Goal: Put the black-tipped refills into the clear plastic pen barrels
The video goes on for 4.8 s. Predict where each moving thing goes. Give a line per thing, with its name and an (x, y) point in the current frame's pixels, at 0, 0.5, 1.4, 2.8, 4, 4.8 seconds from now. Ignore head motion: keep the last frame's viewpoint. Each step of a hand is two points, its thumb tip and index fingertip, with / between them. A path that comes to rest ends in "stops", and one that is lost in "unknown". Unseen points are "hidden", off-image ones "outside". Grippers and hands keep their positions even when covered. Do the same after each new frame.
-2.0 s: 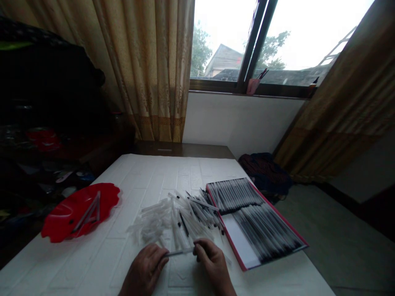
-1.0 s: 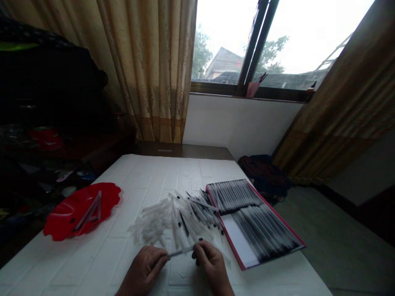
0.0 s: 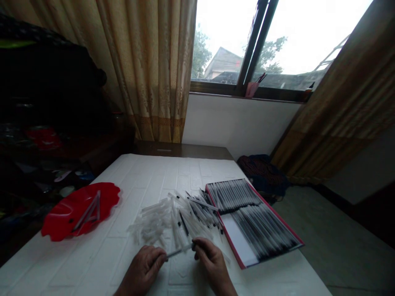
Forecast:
clear plastic pen barrel: (180, 251) (180, 253) (179, 252) (172, 240) (160, 230) (171, 244)
black-tipped pen refill: hidden hidden hidden (174, 239) (188, 219) hidden
left hand: (165, 256)/(166, 261) (165, 257)/(165, 265) (164, 256)/(164, 266) (158, 249)/(156, 258) (149, 242)/(149, 237) (160, 252)/(161, 244)
right hand: (196, 246)/(192, 243) (194, 245)/(193, 245) (193, 245)/(192, 246) (190, 238)/(186, 237) (195, 227)/(195, 228) (186, 235)/(184, 240)

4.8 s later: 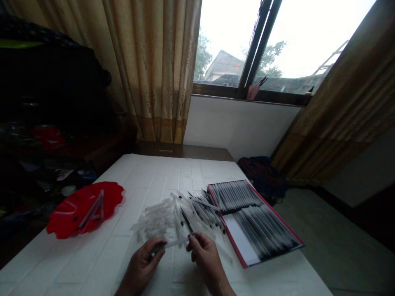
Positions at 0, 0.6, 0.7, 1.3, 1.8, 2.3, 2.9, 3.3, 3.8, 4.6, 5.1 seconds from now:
clear plastic pen barrel: (175, 243) (182, 246) (190, 238) (191, 232) hidden hidden hidden hidden hidden hidden hidden
clear plastic pen barrel: hidden hidden hidden hidden hidden hidden (242, 228) (241, 224) (185, 246) stops
left hand: (165, 250)/(166, 243) (166, 251)/(162, 271) (162, 244)/(157, 269) (155, 229)/(154, 224) (152, 228)/(153, 219) (147, 229)/(150, 219) (148, 229)/(151, 220) (150, 230)/(155, 222) (170, 255)/(173, 247) (171, 256)/(173, 251) (170, 255)/(170, 248)
right hand: (190, 234)/(188, 239) (199, 237)/(196, 237) (209, 232)/(206, 230) (197, 237)/(195, 236) (206, 244)/(201, 241) (250, 239)/(245, 237) (255, 244)/(253, 244) (248, 237)/(247, 241) (199, 248)/(198, 241) (203, 243)/(201, 244) (206, 241)/(202, 242)

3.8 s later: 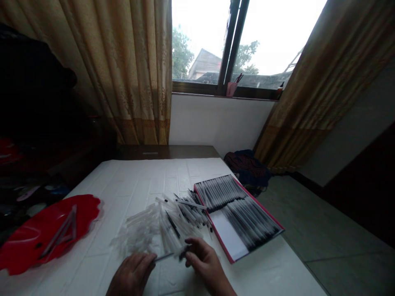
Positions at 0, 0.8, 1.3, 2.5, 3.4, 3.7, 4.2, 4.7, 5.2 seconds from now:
left hand: (152, 268)/(157, 258) (154, 270)/(157, 263) (152, 269)/(154, 260) (151, 269)/(154, 260) (150, 270)/(153, 261) (151, 265)/(152, 271) (152, 269)/(155, 258) (155, 271)/(155, 261) (149, 264)/(152, 262)
right hand: (184, 254)/(183, 247) (188, 249)/(186, 249) (191, 245)/(188, 247) (192, 245)/(189, 244) (189, 250)/(186, 247) (190, 249)/(188, 248) (189, 249)/(188, 247) (189, 249)/(188, 247) (192, 241)/(189, 240)

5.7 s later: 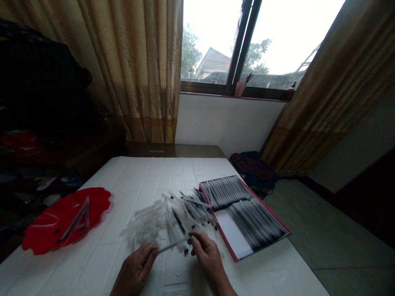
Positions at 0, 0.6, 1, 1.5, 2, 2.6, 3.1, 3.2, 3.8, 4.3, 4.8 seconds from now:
clear plastic pen barrel: (172, 244) (157, 232) (165, 235) (171, 249) (192, 230) (183, 230) hidden hidden hidden hidden hidden
clear plastic pen barrel: hidden hidden hidden hidden hidden hidden hidden hidden (249, 228) (209, 232) (172, 250)
black-tipped pen refill: (174, 243) (200, 220) (195, 223) hidden hidden hidden hidden hidden hidden hidden hidden
left hand: (157, 253)/(159, 252) (147, 246)/(148, 242) (150, 247)/(150, 242) (158, 261)/(159, 251) (149, 250)/(148, 240) (143, 243)/(141, 230) (143, 243)/(143, 230) (143, 243)/(143, 230) (143, 243)/(143, 230) (151, 252)/(151, 236) (157, 259)/(159, 249)
right hand: (192, 237)/(188, 235) (214, 223)/(214, 224) (198, 230)/(198, 228) (186, 238)/(185, 243) (202, 231)/(203, 230) (189, 237)/(186, 233) (220, 233)/(215, 230) (236, 230)/(232, 226) (263, 236)/(261, 236) (222, 242)/(216, 239) (194, 237)/(188, 247)

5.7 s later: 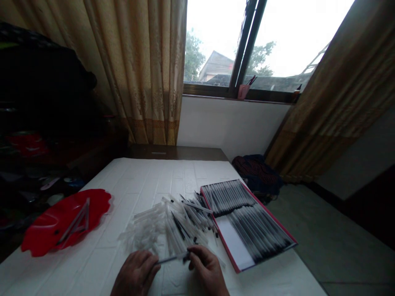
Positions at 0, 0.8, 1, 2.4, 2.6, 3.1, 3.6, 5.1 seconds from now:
clear plastic pen barrel: (172, 258) (173, 257) (172, 256) (173, 254) (173, 255) (173, 255) (171, 248) (155, 238)
black-tipped pen refill: hidden hidden hidden hidden hidden hidden (171, 248) (189, 223)
left hand: (157, 269)/(159, 262) (157, 269)/(159, 259) (157, 270)/(157, 256) (156, 269)/(157, 256) (155, 268)/(157, 255) (156, 268)/(157, 256) (152, 266)/(153, 256) (140, 252)/(138, 244)
right hand: (191, 253)/(188, 252) (193, 251)/(190, 249) (193, 250)/(191, 248) (195, 247)/(192, 246) (195, 247)/(192, 246) (195, 247)/(192, 246) (196, 245)/(195, 241) (198, 231)/(198, 229)

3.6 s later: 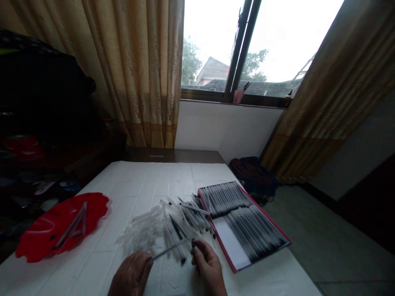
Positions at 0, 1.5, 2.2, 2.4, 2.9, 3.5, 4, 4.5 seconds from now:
clear plastic pen barrel: (169, 249) (153, 241) (166, 253) (168, 257) (169, 261) (165, 270) (183, 233) (180, 237)
black-tipped pen refill: (169, 249) (187, 224) hidden hidden hidden hidden hidden hidden
left hand: (150, 267)/(152, 258) (138, 254)/(137, 247) (148, 265)/(149, 254) (152, 269)/(153, 258) (154, 273)/(156, 262) (153, 270)/(141, 291) (146, 228)/(146, 227) (137, 238)/(139, 228)
right hand: (194, 246)/(193, 243) (196, 232)/(196, 231) (190, 247)/(183, 246) (188, 246)/(183, 247) (187, 247)/(181, 254) (187, 265)/(180, 266) (189, 244)/(183, 235) (192, 250)/(183, 240)

